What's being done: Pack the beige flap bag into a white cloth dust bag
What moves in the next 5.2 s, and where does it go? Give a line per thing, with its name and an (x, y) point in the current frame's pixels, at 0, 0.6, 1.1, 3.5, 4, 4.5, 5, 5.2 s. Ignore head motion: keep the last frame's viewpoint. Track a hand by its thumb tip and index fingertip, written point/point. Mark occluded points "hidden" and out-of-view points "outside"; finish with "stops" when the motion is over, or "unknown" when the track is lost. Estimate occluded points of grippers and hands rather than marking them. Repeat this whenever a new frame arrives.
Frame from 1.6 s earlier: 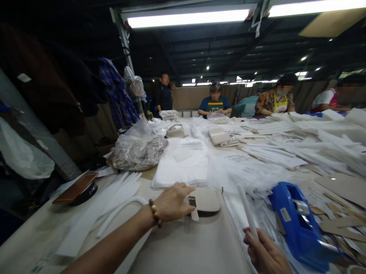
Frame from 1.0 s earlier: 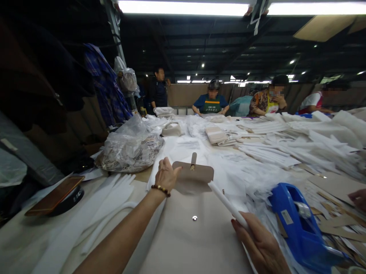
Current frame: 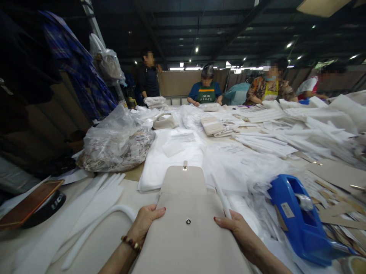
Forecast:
beige flap bag: (188, 227) (187, 212) (176, 217) (179, 208) (177, 216) (179, 208) (184, 199) (184, 199)
white foam tube: (221, 197) (234, 174) (205, 194) (204, 195) (204, 195) (198, 183) (238, 159) (240, 160)
translucent white wrapping sheet: (240, 166) (240, 166) (240, 166) (240, 166) (240, 166) (240, 166) (240, 166) (227, 169)
left hand: (169, 208)/(168, 211) (168, 208)/(168, 212) (156, 211)/(160, 210) (156, 215)/(155, 210) (170, 202)/(167, 181) (176, 207)/(172, 198) (175, 205)/(173, 201) (175, 204)/(174, 201)
right hand: (216, 218)/(210, 214) (227, 183)/(231, 196) (202, 207)/(203, 212) (202, 217)/(200, 212) (204, 217)/(203, 213) (201, 192)/(204, 192) (237, 167)/(240, 169) (237, 169)/(243, 174)

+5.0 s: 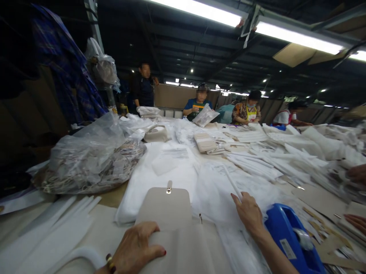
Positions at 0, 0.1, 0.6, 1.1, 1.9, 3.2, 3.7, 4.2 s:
beige flap bag: (174, 240) (175, 241) (164, 252) stops
white foam tube: (233, 184) (235, 185) (265, 170) (231, 199) (175, 247) (178, 213) (170, 255) outside
translucent white wrapping sheet: (223, 192) (221, 194) (226, 193) (182, 267) outside (175, 265) outside (164, 273)
left hand: (162, 249)/(160, 241) (162, 248)/(161, 241) (171, 224)/(168, 216) (153, 253)/(156, 227) (137, 270)/(130, 272) outside/(185, 243) outside/(161, 239) outside/(159, 239)
right hand: (233, 193)/(235, 196) (232, 195)/(238, 201) (240, 189)/(235, 179) unknown

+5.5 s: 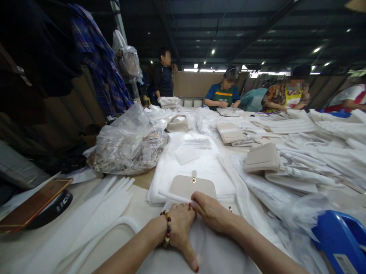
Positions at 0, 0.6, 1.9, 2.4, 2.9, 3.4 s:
beige flap bag: (197, 225) (197, 225) (197, 225) (197, 225) (197, 225) (195, 259)
white foam tube: (178, 199) (211, 188) hidden hidden hidden hidden
translucent white wrapping sheet: (203, 244) (208, 241) (204, 250) (199, 253) (199, 256) (210, 273)
left hand: outside/(199, 217) outside/(205, 216) (195, 272)/(187, 225) (195, 272)/(182, 228) (194, 273)/(191, 224) outside/(199, 258)
right hand: (192, 202)/(192, 207) (213, 198)/(223, 203) (203, 222)/(197, 232) (198, 237)/(204, 233) (197, 186)/(199, 185) (214, 219)/(201, 213)

